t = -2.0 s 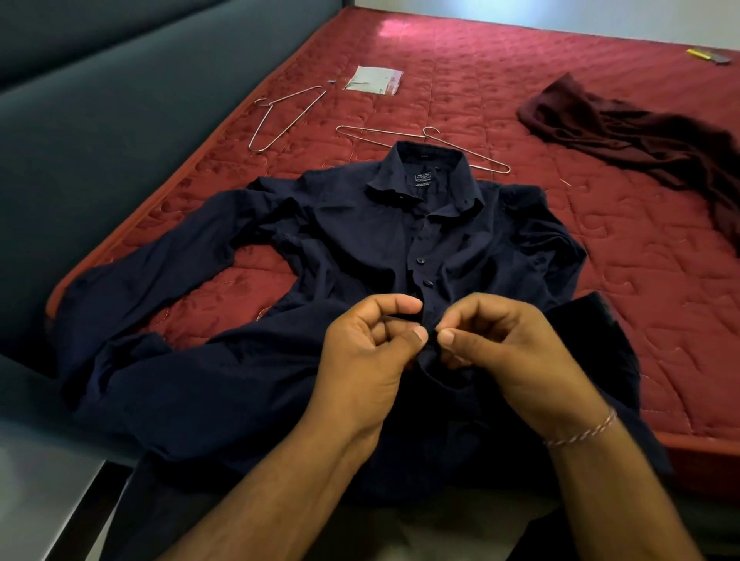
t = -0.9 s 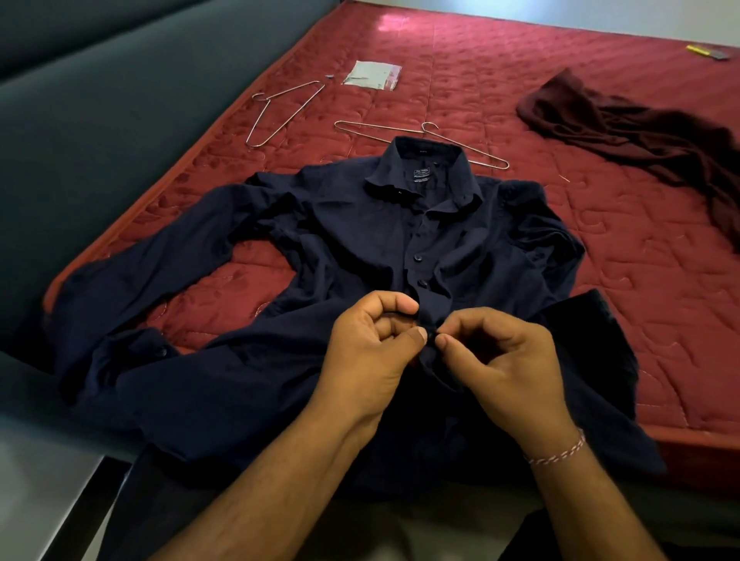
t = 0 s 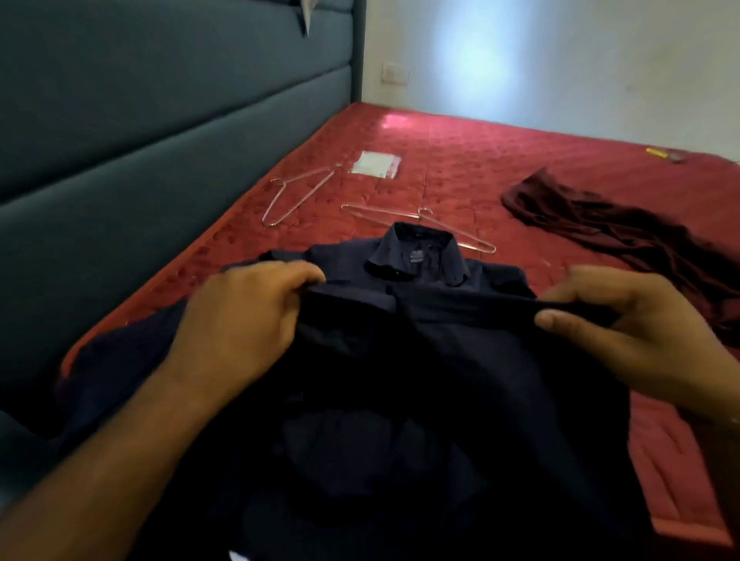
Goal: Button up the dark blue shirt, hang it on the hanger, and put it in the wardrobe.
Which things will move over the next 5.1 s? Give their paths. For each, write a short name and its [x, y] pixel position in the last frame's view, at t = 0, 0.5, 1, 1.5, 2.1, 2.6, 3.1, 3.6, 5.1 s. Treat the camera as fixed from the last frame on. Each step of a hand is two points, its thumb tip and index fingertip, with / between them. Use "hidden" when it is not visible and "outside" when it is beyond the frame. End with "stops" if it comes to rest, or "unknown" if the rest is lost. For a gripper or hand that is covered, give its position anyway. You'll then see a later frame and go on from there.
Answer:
dark blue button-up shirt: [405, 347] outside [355, 268] [347, 284] [341, 272] [349, 283] [347, 280] [347, 282] [347, 286]
left hand: [292, 291]/[322, 274] outside [334, 341]/[334, 329] [334, 340]/[332, 330] [367, 314]/[367, 319] [377, 337]/[378, 343] [388, 324]/[389, 332] [391, 324]/[392, 331] [392, 321]/[394, 348]
right hand: [530, 313]/[535, 313] outside [469, 355]/[465, 347] [436, 332]/[432, 320] [407, 303]/[409, 310] [405, 336]/[407, 341] [410, 336]/[408, 332] [407, 338]/[409, 330] [398, 345]/[403, 335]

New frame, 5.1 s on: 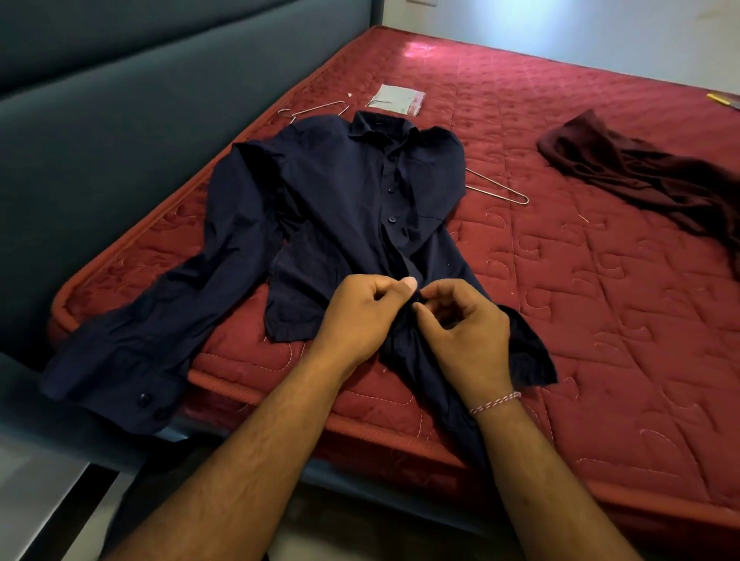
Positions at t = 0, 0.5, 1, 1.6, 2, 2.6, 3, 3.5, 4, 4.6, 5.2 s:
dark blue button-up shirt: [364, 237] [365, 238] [370, 244] [373, 235] [372, 246] [372, 247] [371, 249] [370, 250] [372, 249] stops
left hand: [413, 280]/[412, 308] [408, 292]/[414, 306] [356, 332]/[349, 313] [373, 293]/[368, 296] [402, 330]/[399, 327] [401, 341]/[385, 358] [397, 340]/[378, 357] [398, 337]/[379, 354] [398, 338]/[387, 355] [406, 336]/[396, 358] [423, 346]/[429, 323]
right hand: [417, 305]/[424, 295] [425, 304]/[424, 301] [446, 357]/[454, 336] [472, 323]/[473, 330] [424, 334]/[428, 337] [416, 345]/[422, 340] [417, 343]/[415, 330] [412, 351]/[419, 333] [413, 343]/[414, 324] [414, 344]/[416, 327] [432, 341]/[427, 332]

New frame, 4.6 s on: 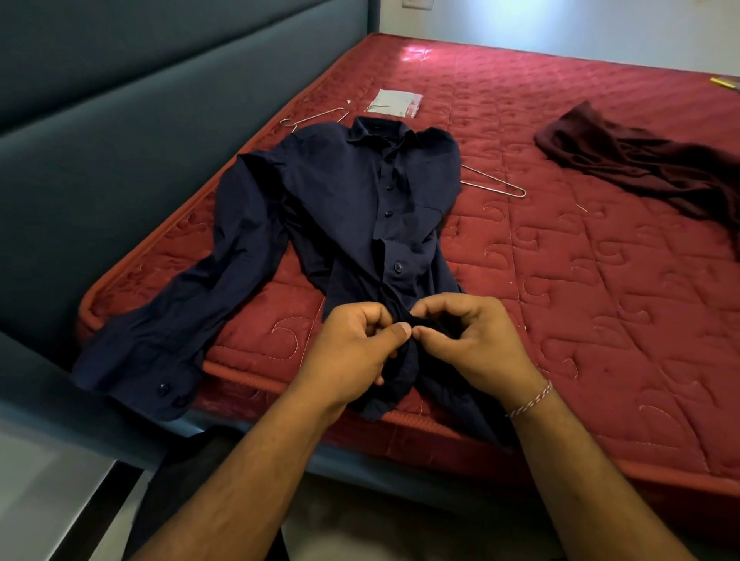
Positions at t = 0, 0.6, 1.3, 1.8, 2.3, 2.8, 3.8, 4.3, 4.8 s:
dark blue button-up shirt: [370, 243] [372, 239] [374, 240] [373, 243] [375, 246] [381, 282] [390, 341] [391, 321] [401, 294]
silver wire hanger: [481, 179] [481, 179] [481, 179] [481, 179] [481, 179] [481, 179] [481, 179] [481, 179] [462, 126]
left hand: [404, 324]/[395, 344] [421, 333]/[426, 311] [431, 333]/[417, 336] [413, 318]/[414, 312] [411, 394]/[392, 326] [473, 484]/[500, 488] [368, 279]/[348, 258] [367, 181]/[369, 156] [385, 171]/[387, 157]
right hand: [413, 332]/[413, 314] [430, 328]/[424, 319] [446, 324]/[438, 313] [432, 323]/[433, 317] [455, 364]/[468, 356] [452, 273]/[449, 246] [416, 248]/[424, 236] [431, 234]/[429, 209] [439, 234]/[430, 210]

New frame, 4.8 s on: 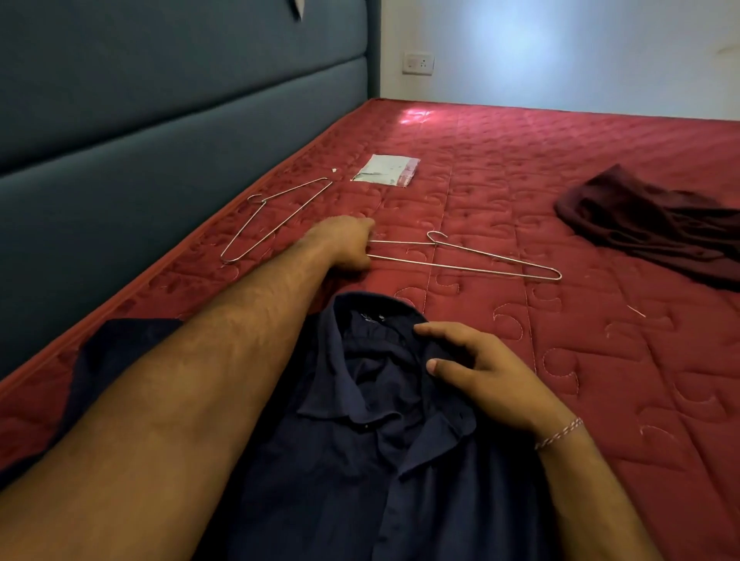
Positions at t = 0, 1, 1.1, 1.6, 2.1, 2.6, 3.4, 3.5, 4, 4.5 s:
dark blue button-up shirt: [370, 468] [319, 552] [328, 552] [382, 508] [375, 532] [373, 543] [367, 550] [368, 545] [393, 550] [390, 546]
silver wire hanger: [437, 253] hidden hidden [355, 391] [393, 348] [371, 404] [401, 397] [375, 392] [367, 402] [387, 383]
left hand: [364, 260]/[368, 241] [176, 298]/[174, 284] [228, 321]/[228, 298] [365, 314]/[305, 229] [376, 344]/[363, 340] [317, 339]/[329, 304] [317, 324]/[323, 306] [360, 328]/[359, 311] [399, 362]/[417, 346] [395, 383]/[398, 370]
right hand: [429, 365]/[416, 328] [450, 365]/[451, 295] [441, 359]/[451, 294] [478, 264]/[483, 322] [496, 274]/[483, 248] [532, 294]/[514, 260] [474, 324]/[463, 315] [440, 313]/[440, 296] [489, 387]/[531, 364] [490, 387]/[490, 404]

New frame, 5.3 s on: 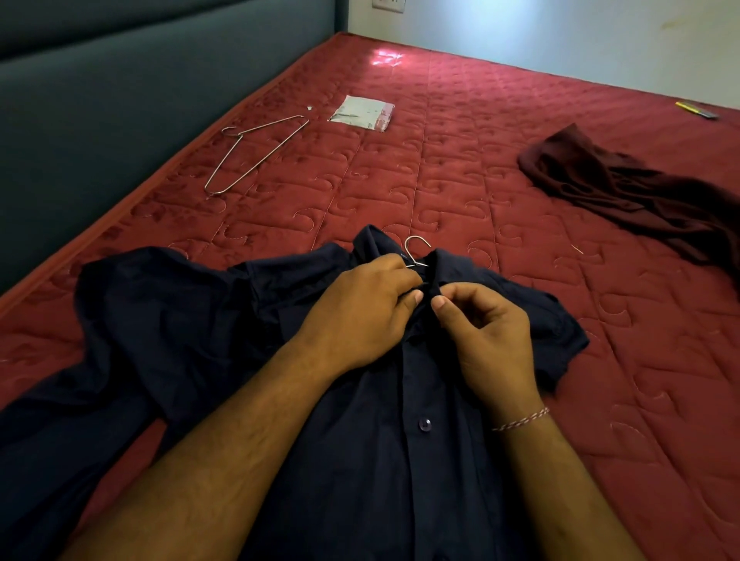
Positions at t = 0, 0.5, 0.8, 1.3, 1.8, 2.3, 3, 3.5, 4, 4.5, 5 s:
dark blue button-up shirt: [393, 422] [392, 426] [390, 430] [390, 431] [382, 437] [380, 441] [383, 442] [386, 436] [387, 440] [393, 431] [392, 430]
silver wire hanger: [415, 265] [415, 265] [415, 265] [415, 265] [415, 265] [415, 265] [415, 265] [415, 265] [415, 265] [415, 265] [418, 282]
left hand: [420, 290]/[415, 293] [426, 300]/[414, 306] [421, 301]/[406, 308] [419, 304]/[412, 304] [409, 303]/[410, 301] [413, 308]/[417, 305] [424, 305]/[422, 294] [423, 298]/[416, 291] [425, 318]/[422, 300] [424, 280]/[403, 290] [382, 283]/[374, 251]
right hand: [438, 302]/[438, 298] [437, 307]/[437, 294] [431, 309]/[429, 286] [431, 310]/[432, 295] [422, 310]/[422, 296] [423, 311]/[422, 303] [440, 303]/[446, 305] [443, 299]/[426, 290] [437, 317]/[433, 321] [472, 279]/[487, 232] [440, 294]/[454, 267]

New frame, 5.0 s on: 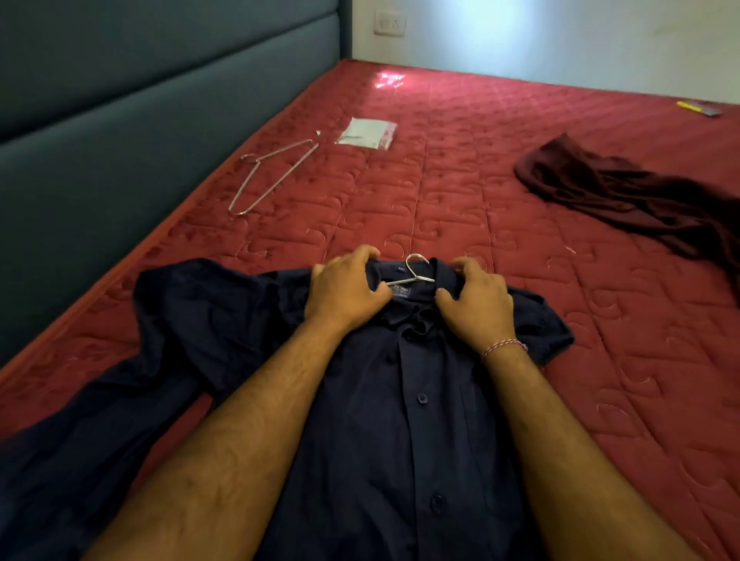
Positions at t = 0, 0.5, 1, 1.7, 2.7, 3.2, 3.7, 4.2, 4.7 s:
dark blue button-up shirt: [399, 416] [403, 350] hidden hidden hidden hidden hidden hidden hidden
silver wire hanger: [414, 280] [465, 140] hidden hidden hidden hidden hidden hidden hidden
left hand: [385, 284]/[378, 256] [462, 116]/[442, 134] unknown
right hand: [439, 292]/[451, 267] [488, 150]/[494, 139] unknown

